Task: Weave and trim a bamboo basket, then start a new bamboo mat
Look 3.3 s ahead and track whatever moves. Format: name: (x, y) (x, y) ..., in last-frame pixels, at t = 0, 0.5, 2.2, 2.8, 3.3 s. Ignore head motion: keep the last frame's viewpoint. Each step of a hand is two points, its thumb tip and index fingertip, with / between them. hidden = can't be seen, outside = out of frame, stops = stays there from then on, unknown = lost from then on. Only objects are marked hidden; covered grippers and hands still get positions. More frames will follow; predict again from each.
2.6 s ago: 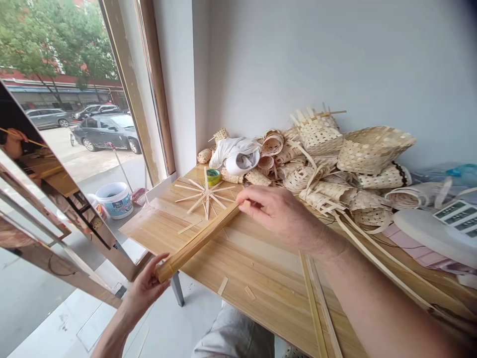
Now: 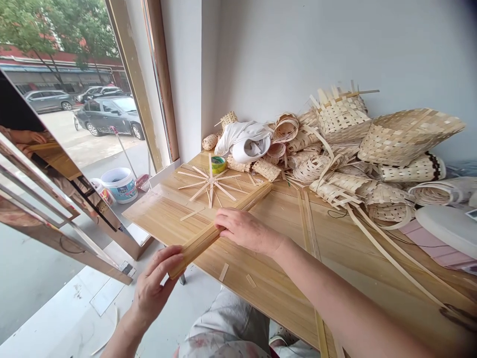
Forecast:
bundle of bamboo strips: (221, 225) (219, 226) (247, 206) stops
flat bamboo strip: hidden hidden (381, 312) (305, 263) (298, 256)
left hand: (177, 265)/(184, 256) (176, 265)/(179, 251) (191, 247)/(198, 229) (316, 235)/(307, 225) (299, 234)/(304, 224)
right hand: (221, 231)/(220, 233) (222, 229)/(227, 233) (429, 336)/(337, 293) (319, 286)/(306, 289) (301, 279)/(301, 287)

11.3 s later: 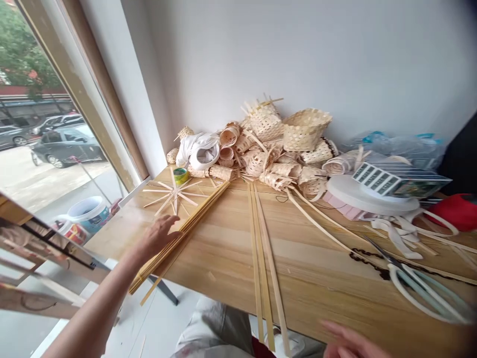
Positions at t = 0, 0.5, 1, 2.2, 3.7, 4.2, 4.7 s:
bundle of bamboo strips: (188, 228) (190, 224) (189, 221) (192, 217) (188, 228) stops
long yellow bamboo strip: hidden hidden hidden (126, 272) (332, 263) (291, 259) (290, 268)
left hand: (182, 234)/(183, 223) (153, 262)/(158, 262) (161, 257)/(166, 253) (160, 264)/(167, 258) (303, 221)/(301, 224) (263, 213)/(266, 220) (261, 215)/(266, 222)

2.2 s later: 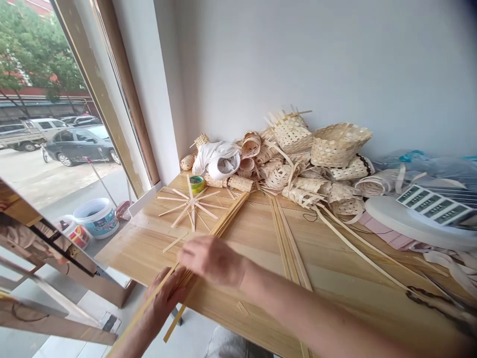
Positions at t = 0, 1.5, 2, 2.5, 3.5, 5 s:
bundle of bamboo strips: (216, 231) (215, 244) stops
long yellow bamboo strip: (153, 298) outside (414, 316) (433, 322) (405, 312) (403, 287)
left hand: (182, 285)/(188, 277) (415, 266)/(394, 265) (332, 243)/(330, 249) (323, 242)/(325, 250) (302, 231)/(304, 243) (373, 274)/(358, 276)

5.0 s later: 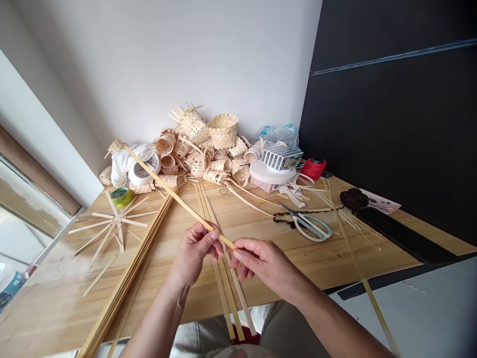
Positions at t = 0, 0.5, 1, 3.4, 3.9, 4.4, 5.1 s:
bundle of bamboo strips: (138, 264) (138, 264) (138, 264) (138, 264) (138, 264) (141, 263) (126, 271)
long yellow bamboo strip: (220, 237) (220, 237) (216, 233) (388, 253) (307, 223) hidden hidden
left hand: (223, 231)/(222, 235) (201, 219)/(198, 220) (197, 219)/(197, 215) unknown
right hand: (231, 249)/(232, 265) (244, 254)/(233, 254) (243, 245)/(232, 243) (358, 252)/(347, 248) unknown

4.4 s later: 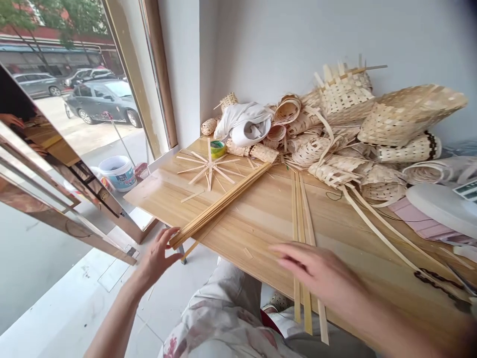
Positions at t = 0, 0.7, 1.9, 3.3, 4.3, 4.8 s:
bundle of bamboo strips: (224, 203) (207, 200) (210, 200) (213, 200) (209, 204) (226, 199)
thin flexible bamboo strip: (205, 231) (223, 224) (177, 218) (177, 218) hidden hidden
long pale bamboo strip: hidden hidden hidden (211, 218) (277, 105) (399, 203)
left hand: (182, 250)/(181, 229) (172, 234)/(176, 231) (172, 239)/(175, 227) (167, 239)/(175, 226) (168, 240)/(169, 226) (348, 202)/(347, 195)

